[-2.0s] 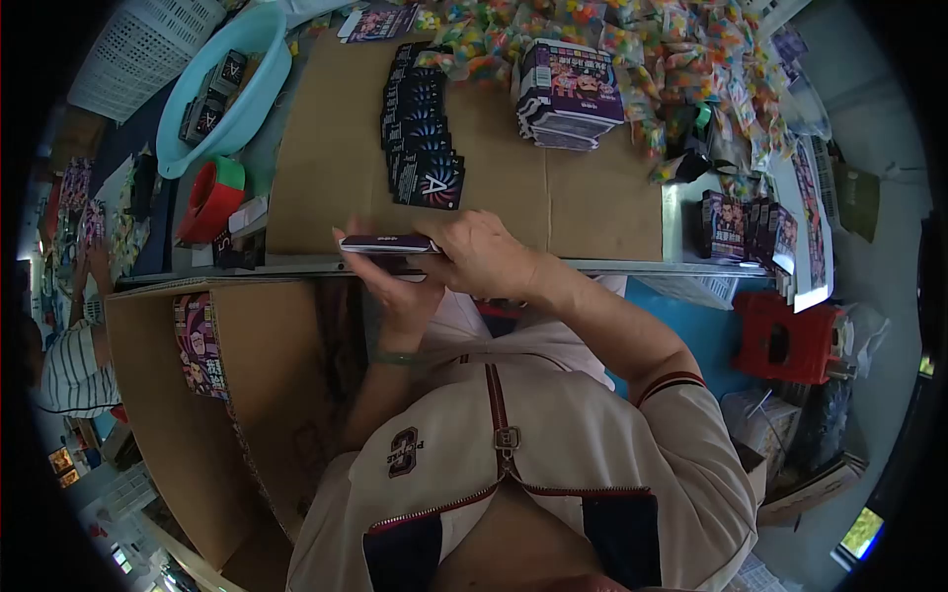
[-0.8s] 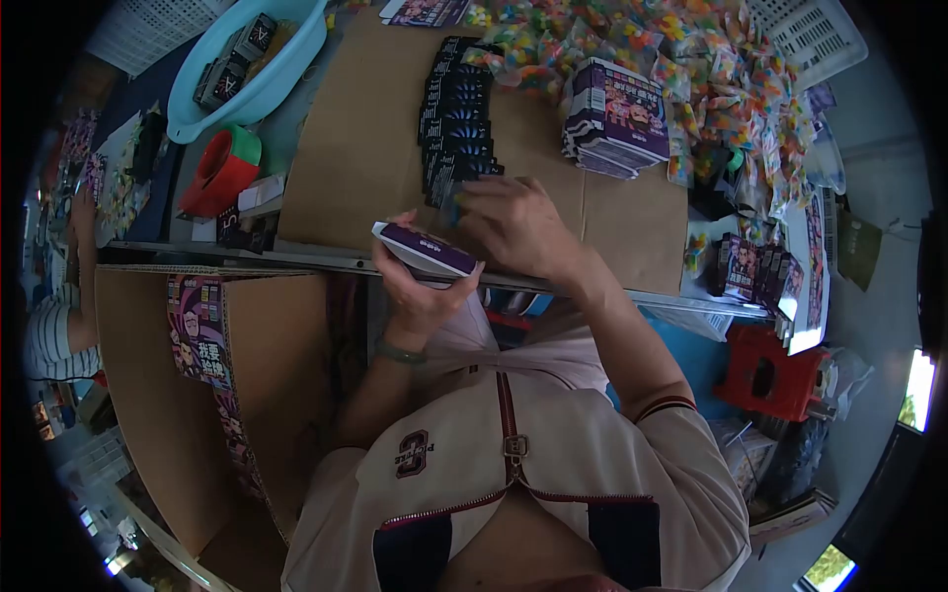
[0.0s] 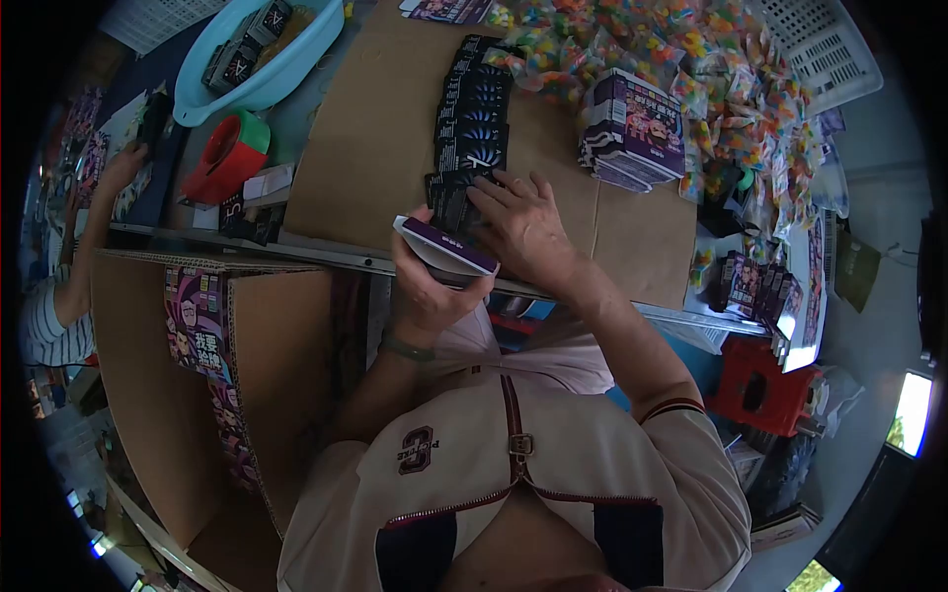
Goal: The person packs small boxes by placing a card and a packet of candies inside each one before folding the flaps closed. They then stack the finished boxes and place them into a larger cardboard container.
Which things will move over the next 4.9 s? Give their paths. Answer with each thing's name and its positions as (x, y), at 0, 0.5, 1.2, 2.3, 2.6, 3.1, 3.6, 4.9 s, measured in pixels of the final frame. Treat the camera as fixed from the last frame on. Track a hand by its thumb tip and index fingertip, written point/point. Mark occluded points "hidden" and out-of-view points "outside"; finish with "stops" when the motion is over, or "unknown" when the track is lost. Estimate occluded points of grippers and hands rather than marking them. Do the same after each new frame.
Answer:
purple printed card box: (446, 249) (444, 252) (484, 241) (475, 247) (497, 250) (503, 266) (504, 268) (677, 249)
bunch of black playing cards: (453, 204) (462, 205) (511, 201) (472, 223) (488, 218) (493, 246) hidden hidden
clear packet of colorful candies: (480, 225) (489, 216) (569, 223) hidden hidden hidden hidden hidden
left hand: (489, 271)/(407, 218) (488, 270)/(405, 217) (517, 261)/(439, 201) (515, 260)/(425, 217) (494, 254)/(464, 231) (471, 260)/(465, 250) (482, 274)/(485, 262) (593, 250)/(599, 236)
right hand: (482, 236)/(474, 189) (486, 233)/(492, 182) (563, 230)/(550, 185) (505, 258)/(487, 231) (519, 246)/(526, 209) (536, 273)/(544, 254) (545, 283)/(540, 271) (668, 270)/(701, 230)

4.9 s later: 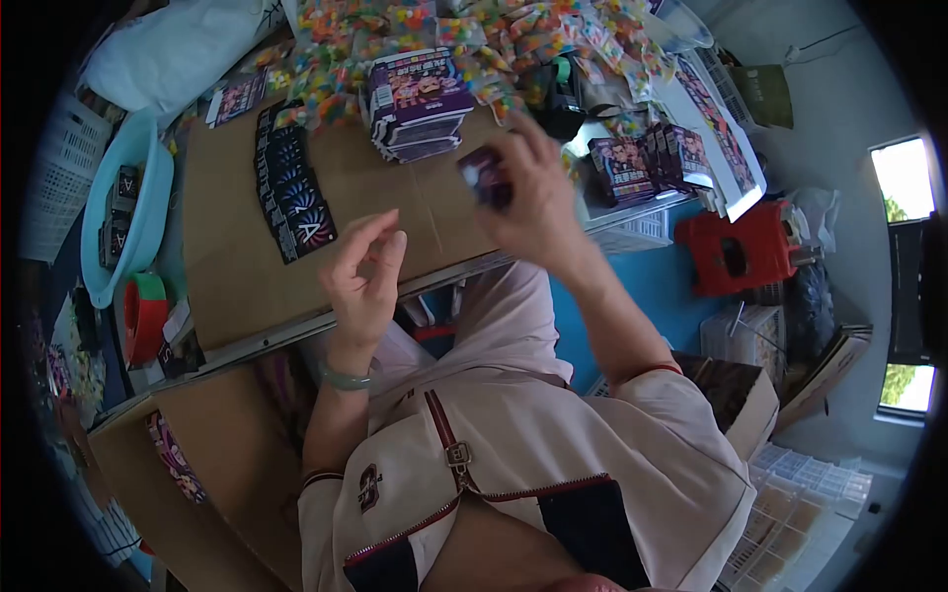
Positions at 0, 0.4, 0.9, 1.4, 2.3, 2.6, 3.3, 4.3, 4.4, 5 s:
purple printed card box: (486, 176) (607, 148) (631, 160) stops
purple printed card box: (418, 83) (418, 83) (418, 92) (396, 184) (427, 360) (422, 371) (428, 368) (267, 310) stops
left hand: (390, 231)/(389, 215) (402, 222)/(406, 215) (427, 124)/(365, 84) (393, 192)/(334, 152) (393, 344)/(397, 340) (382, 361)/(376, 358) (399, 361)/(404, 349) (307, 284)/(210, 318) (302, 283)/(207, 322) (304, 295)/(214, 314)
right hand: (490, 200)/(491, 142) (597, 144)/(609, 108) (406, 72)/(419, 48) (392, 173)/(400, 170) (450, 330)/(447, 323) (438, 346)/(428, 336) (446, 343)/(436, 337) (296, 292)/(276, 282) (299, 286)/(271, 286) (293, 215)/(294, 212)

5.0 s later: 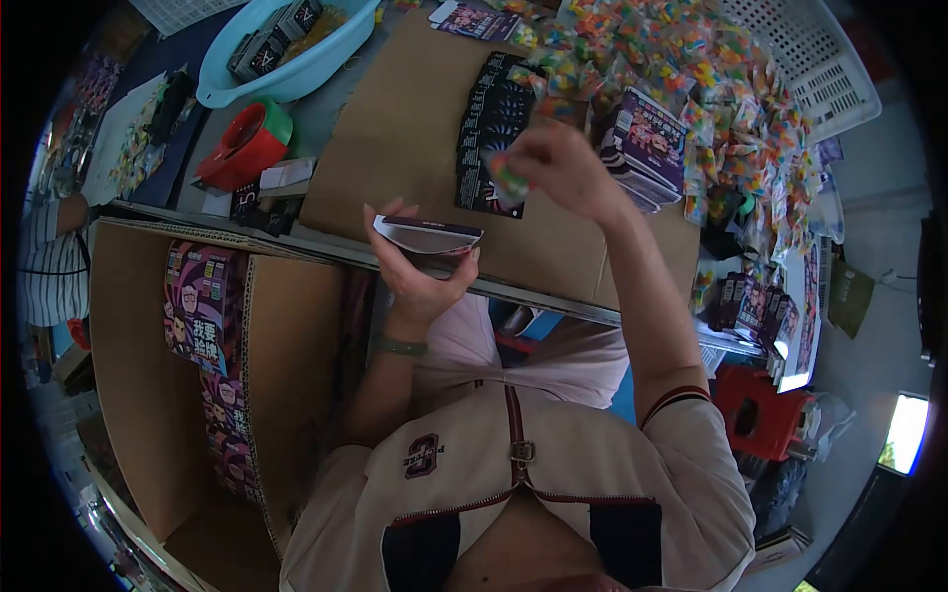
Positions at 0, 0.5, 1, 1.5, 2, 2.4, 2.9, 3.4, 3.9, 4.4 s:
purple printed card box: (428, 241) (451, 254) (452, 253) (452, 249) (472, 252) (471, 247) (484, 252) (487, 263) (490, 262) (674, 263)
bunch of black playing cards: (487, 194) (471, 197) (480, 202) (499, 189) (470, 224) (479, 217) (479, 242) hidden hidden hidden
clear packet of colorful candies: (508, 179) (480, 215) (474, 221) (526, 204) (471, 218) hidden hidden hidden hidden hidden
left hand: (473, 251)/(369, 205) (489, 267)/(396, 215) (491, 267)/(401, 215) (489, 265)/(402, 214) (508, 261)/(431, 207) (504, 257)/(419, 211) (447, 253)/(442, 243) (457, 267)/(457, 251) (453, 255)/(462, 236) (614, 251)/(613, 231)
right hand: (512, 175)/(510, 172) (489, 221)/(492, 186) (483, 226)/(508, 184) (541, 200)/(545, 183) (490, 219)/(463, 196) (509, 251)/(517, 219) (514, 256)/(521, 231) (516, 273)/(515, 257) (507, 269)/(505, 251) (655, 275)/(690, 235)

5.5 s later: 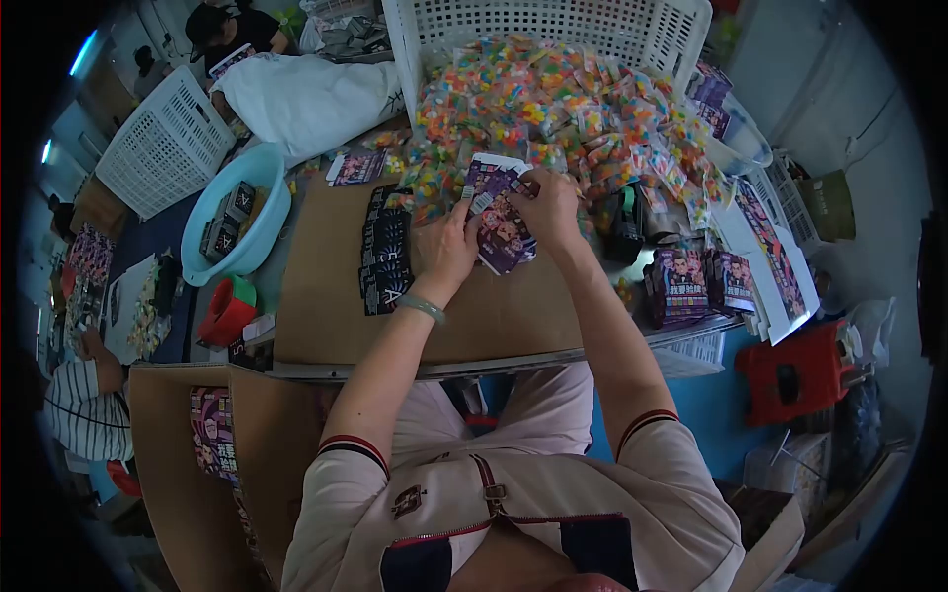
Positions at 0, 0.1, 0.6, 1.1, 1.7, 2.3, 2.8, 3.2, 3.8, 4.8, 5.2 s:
purple printed card box: (496, 200) (498, 198) (460, 312) (465, 417) (470, 434) (469, 435) (464, 431) (382, 329) (369, 342) stops
clear packet of colorful candies: (429, 237) (429, 237) (429, 237) (429, 237) (429, 237) (429, 237) (429, 237) (429, 237) (419, 224) (389, 304) (390, 302)
left hand: (474, 219)/(469, 202) (474, 216)/(468, 189) (432, 304)/(422, 273) (432, 401)/(433, 395) (447, 419)/(445, 412) (444, 409)/(451, 409) (437, 414)/(442, 403) (363, 363)/(337, 339) (393, 339)/(315, 331) (394, 340)/(323, 329) (395, 339)/(323, 329)
right hand: (515, 196)/(529, 177) (518, 194)/(527, 183) (469, 285)/(476, 266) (477, 398)/(477, 387) (481, 418)/(477, 407) (476, 409)/(478, 408) (495, 419)/(471, 403) (391, 348)/(384, 328) (424, 235)/(410, 218) (388, 312)/(395, 266) (391, 310)/(397, 266)

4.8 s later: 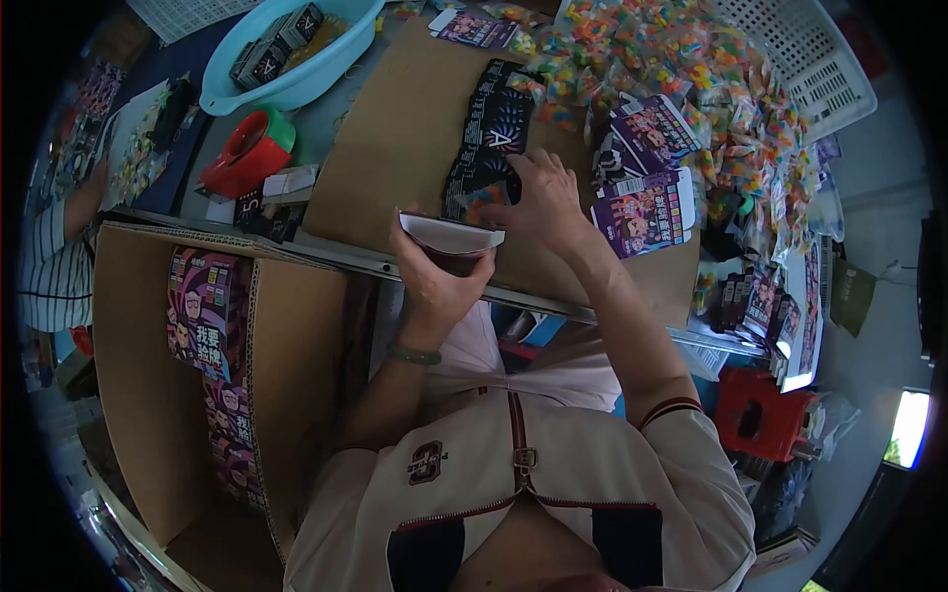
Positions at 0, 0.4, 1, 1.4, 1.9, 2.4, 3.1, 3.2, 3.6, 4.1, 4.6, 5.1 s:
purple printed card box: (450, 243) (451, 242) (452, 248) (472, 241) (477, 236) (474, 237) (475, 235) (482, 239) (495, 242) stops
bunch of black playing cards: (478, 192) (477, 191) (475, 231) (493, 183) (484, 185) (478, 207) (470, 209) (476, 218) (485, 229) hidden hidden hidden
clear packet of colorful candies: (486, 201) (484, 199) (506, 198) (530, 198) (513, 200) hidden hidden hidden hidden hidden hidden hidden
left hand: (487, 251)/(402, 211) (489, 250)/(401, 211) (488, 271)/(416, 209) (503, 253)/(423, 200) (503, 253)/(430, 201) (504, 247)/(428, 205) (487, 243)/(424, 195) (461, 238)/(443, 211) (459, 244)/(453, 229) (457, 237)/(459, 225) (464, 240)/(463, 223) (473, 230)/(476, 212)
right hand: (487, 212)/(513, 160) (490, 210)/(510, 160) (486, 242)/(488, 218) (542, 208)/(543, 183) (534, 212)/(523, 182) (505, 223)/(477, 188) (515, 243)/(518, 227) (512, 243)/(517, 223) (517, 246)/(527, 232) (529, 249)/(527, 231) (529, 250)/(537, 240) (528, 241)/(523, 223)

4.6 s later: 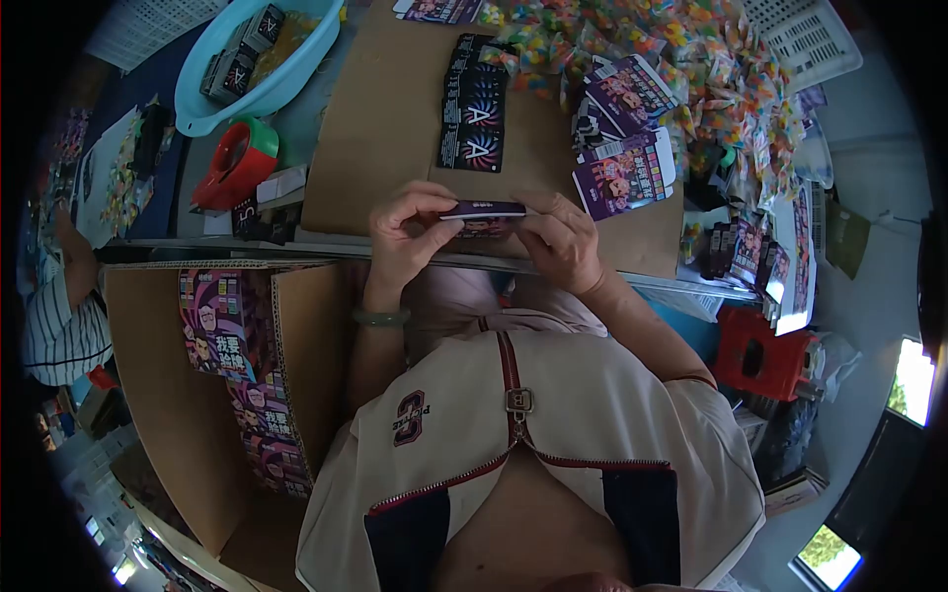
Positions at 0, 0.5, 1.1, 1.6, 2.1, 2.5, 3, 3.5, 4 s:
purple printed card box: (483, 216) (487, 221) (560, 239) (751, 234) (748, 250) stops
purple printed card box: (624, 175) (624, 175) (624, 175) (641, 177) (622, 177) (594, 228) (529, 249) (524, 297) (541, 311)
left hand: (456, 222)/(453, 208) (462, 212)/(464, 195) (535, 209)/(537, 194) (626, 183)/(608, 138) (609, 179)/(599, 152) (575, 237)/(560, 198) (502, 241)/(483, 207) (493, 278)/(493, 271) (517, 282)/(515, 272)
right hand: (517, 224)/(523, 216) (514, 217)/(508, 202) (533, 273)/(567, 201) (731, 234)/(756, 217) (639, 175)/(659, 156) (620, 219)/(635, 206) (549, 232)/(559, 213) (552, 274)/(552, 267) (557, 279)/(557, 279)

